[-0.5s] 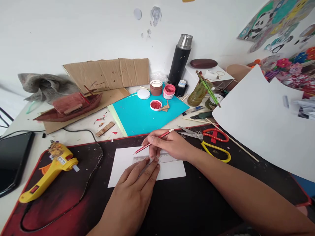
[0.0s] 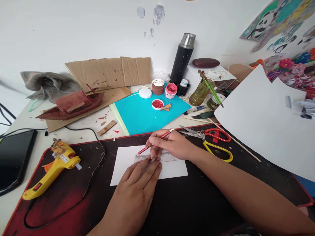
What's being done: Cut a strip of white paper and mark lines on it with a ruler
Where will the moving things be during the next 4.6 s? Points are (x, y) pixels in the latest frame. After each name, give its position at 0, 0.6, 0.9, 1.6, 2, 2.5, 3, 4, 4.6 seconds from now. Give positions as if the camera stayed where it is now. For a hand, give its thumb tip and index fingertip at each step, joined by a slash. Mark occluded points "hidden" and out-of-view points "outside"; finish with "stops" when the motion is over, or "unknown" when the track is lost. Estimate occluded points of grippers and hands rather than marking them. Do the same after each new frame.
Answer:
red pencil with white eraser: (155, 142) (161, 135) (171, 130) (174, 130) (173, 130) (166, 132) (156, 143) (155, 145) (156, 142)
right hand: (147, 138)/(146, 148) (156, 124)/(155, 140) (164, 113)/(166, 133) (163, 115)/(170, 135) (162, 116)/(169, 136) (160, 121)/(159, 138) (148, 140)/(147, 150) (149, 142)/(147, 152) (150, 139)/(147, 148)

